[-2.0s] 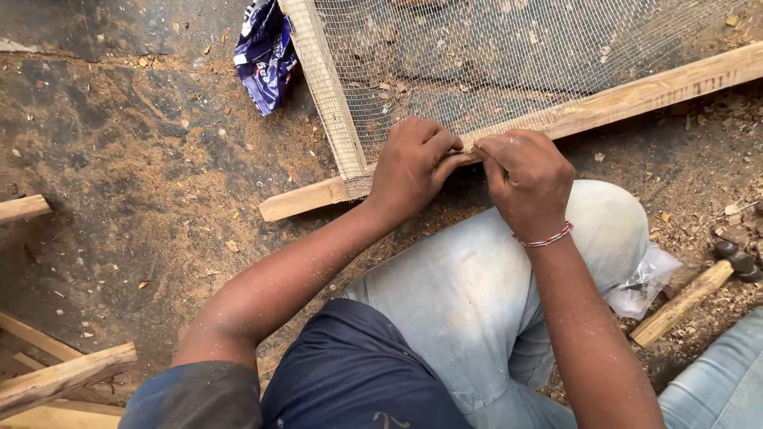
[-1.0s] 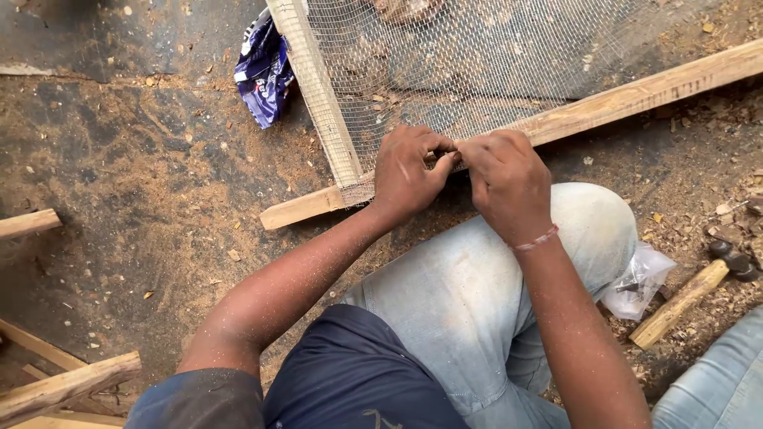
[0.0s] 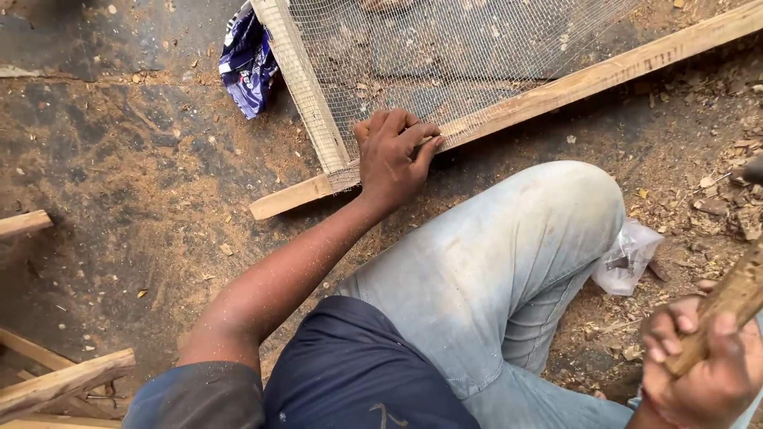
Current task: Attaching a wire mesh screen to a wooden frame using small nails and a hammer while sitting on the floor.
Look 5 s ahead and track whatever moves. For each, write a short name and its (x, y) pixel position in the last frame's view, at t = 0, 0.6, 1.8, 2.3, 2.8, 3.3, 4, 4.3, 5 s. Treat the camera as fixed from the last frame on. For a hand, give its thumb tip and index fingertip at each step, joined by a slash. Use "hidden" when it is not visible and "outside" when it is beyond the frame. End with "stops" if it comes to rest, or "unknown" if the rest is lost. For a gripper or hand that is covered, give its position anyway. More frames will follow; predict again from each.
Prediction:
ball-peen hammer with wooden handle: (739, 286) (506, 187) (484, 173) (498, 167) (505, 156) (548, 136) (476, 191) (556, 174) (529, 318)
wooden frame: (507, 113) (507, 113) (507, 113) (507, 113) (507, 113) (507, 113) (507, 113) (507, 113) (544, 127)
wire mesh screen: (459, 50) (459, 50) (459, 50) (459, 50) (459, 50) (459, 50) (459, 50) (459, 50) (494, 60)
left hand: (440, 142)/(433, 139) (436, 142)/(431, 137) (443, 151)/(413, 121) (443, 152)/(408, 126) (444, 156)/(406, 128) (444, 159)/(406, 127) (444, 164)/(410, 128) (440, 161)/(412, 128) (382, 222)/(346, 182)
right hand: (719, 315)/(702, 304) (504, 245)/(538, 191) (487, 224)/(508, 178) (491, 229)/(518, 176) (501, 213)/(521, 151) (521, 207)/(551, 133) (494, 241)/(489, 193) (513, 251)/(538, 223) (530, 369)/(535, 351)

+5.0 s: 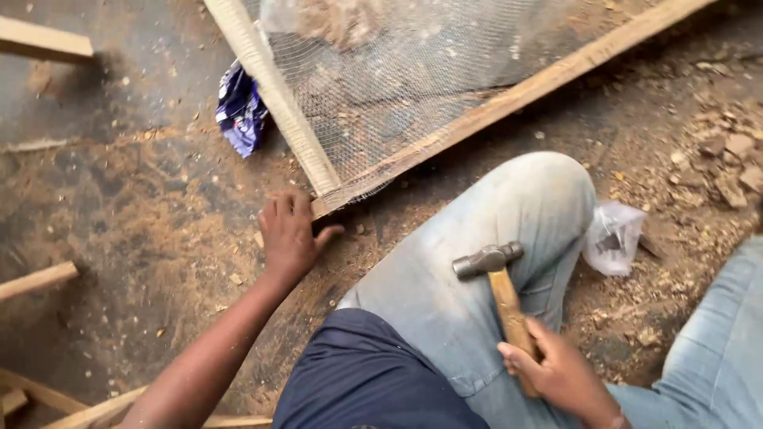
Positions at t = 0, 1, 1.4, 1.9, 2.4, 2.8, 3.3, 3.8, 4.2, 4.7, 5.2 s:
wooden frame: (477, 119) (429, 153) stops
wire mesh screen: (411, 66) (389, 98) (382, 75) stops
left hand: (342, 226)/(302, 193) (352, 262)/(308, 221) (400, 204)/(382, 153) (396, 204)/(393, 154) (414, 176)/(426, 133) (412, 174)/(432, 138) (410, 187)/(429, 149) (417, 191)/(428, 150) (416, 173)/(418, 159) (413, 172)/(394, 143) (413, 170)/(391, 145)
right hand: (502, 347)/(509, 330) (530, 60)/(535, 77) (516, 83)/(540, 58) (518, 101)/(543, 103) (516, 92)/(543, 91) (599, 206)/(599, 199) (572, 213)/(571, 206) (565, 214)/(569, 204) (571, 216)/(570, 209) (469, 168)/(471, 158) (409, 140)/(407, 134)

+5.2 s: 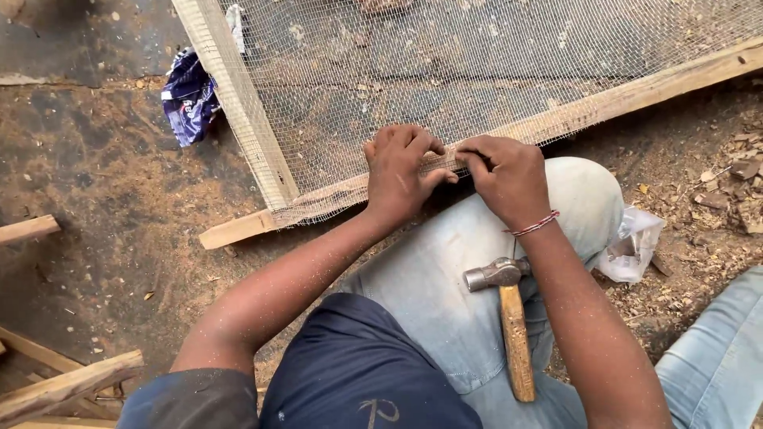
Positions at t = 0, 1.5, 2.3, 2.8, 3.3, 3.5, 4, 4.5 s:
ball-peen hammer with wooden handle: (513, 319) (513, 319) (513, 319) (513, 319) (553, 234) (500, 208) (521, 204) (611, 237)
left hand: (456, 183)/(437, 151) (459, 183)/(442, 164) (459, 162)/(453, 156) (460, 174)/(456, 163) (457, 168)/(452, 159) (456, 169)/(451, 160) (456, 170)/(448, 161) (464, 188)/(443, 161)
right hand: (461, 152)/(461, 145) (466, 152)/(467, 148) (472, 156)/(465, 148) (527, 294)/(554, 284) (507, 298)/(552, 255) (482, 265)/(526, 211) (494, 260)/(547, 209) (520, 282)/(611, 244)

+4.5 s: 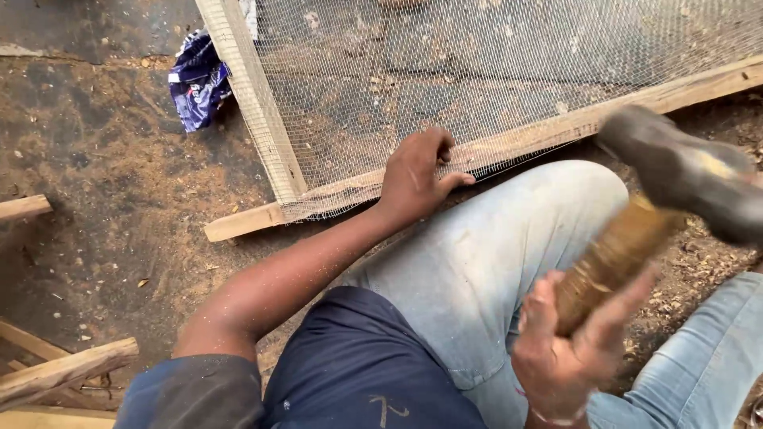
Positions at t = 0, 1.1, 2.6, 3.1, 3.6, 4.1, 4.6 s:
ball-peen hammer with wooden handle: (629, 238) (510, 198) (530, 212) (545, 231) (519, 309) (501, 332) (501, 332)
wooden frame: (465, 157) (465, 157) (465, 157) (465, 157) (443, 156) (442, 139) (419, 158)
wire mesh screen: (444, 67) (444, 67) (444, 67) (444, 67) (433, 71) (416, 59) (425, 74)
left hand: (475, 184)/(454, 156) (475, 176)/(444, 142) (481, 216)/(446, 144) (370, 232)/(314, 183) (257, 224)/(241, 208) (284, 228)/(258, 186) (528, 190)/(561, 142)
right hand: (537, 279)/(630, 245) (509, 249)/(534, 211) (518, 273)/(547, 215) (526, 284)/(547, 243) (516, 362)/(517, 349) (624, 286)/(623, 276) (622, 249)/(627, 240)

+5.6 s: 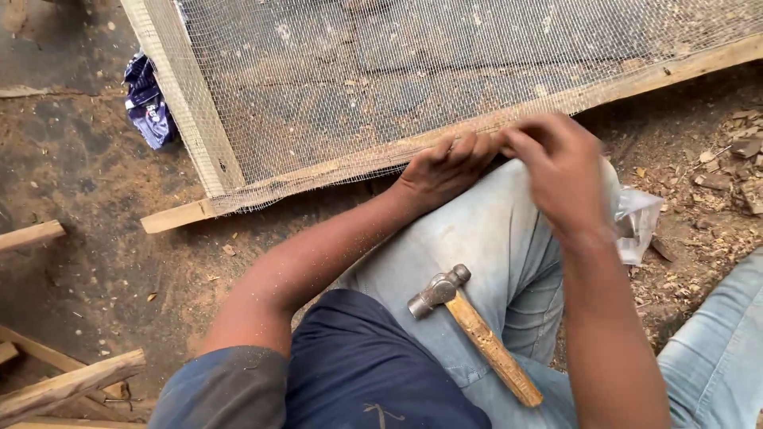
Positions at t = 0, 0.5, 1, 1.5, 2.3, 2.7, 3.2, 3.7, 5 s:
ball-peen hammer with wooden handle: (472, 327) (472, 327) (472, 327) (472, 327) (474, 318) (515, 167) (513, 170) (595, 160) (611, 139)
left hand: (483, 156)/(503, 131) (452, 149)/(453, 132) (470, 148)/(459, 118) (467, 149)/(470, 128) (472, 155)/(475, 133) (470, 159)/(474, 135) (469, 161)/(473, 135) (469, 157)/(442, 123) (473, 158)/(445, 124)
right hand: (519, 135)/(516, 128) (493, 117)/(498, 110) (481, 125)/(481, 119) (483, 129)/(475, 121) (476, 371)/(484, 343) (501, 225)/(537, 170) (508, 228)/(539, 171) (535, 234)/(598, 181) (558, 218)/(589, 166)

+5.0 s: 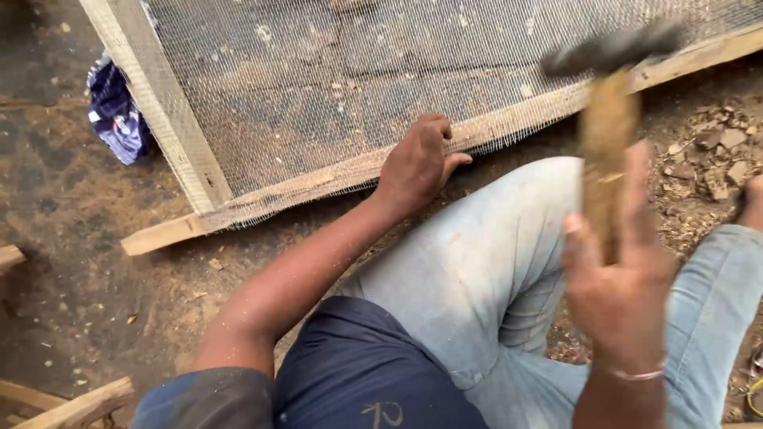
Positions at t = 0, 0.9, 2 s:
ball-peen hammer with wooden handle: (608, 143) (573, 191) (511, 335)
wooden frame: (381, 162) (381, 162) (429, 159)
wire mesh screen: (364, 74) (364, 74) (426, 27)
left hand: (469, 163)/(442, 130) (469, 180)/(438, 137) (331, 208)/(328, 180)
right hand: (564, 219)/(593, 169) (540, 264)/(579, 210) (625, 209)/(694, 123)

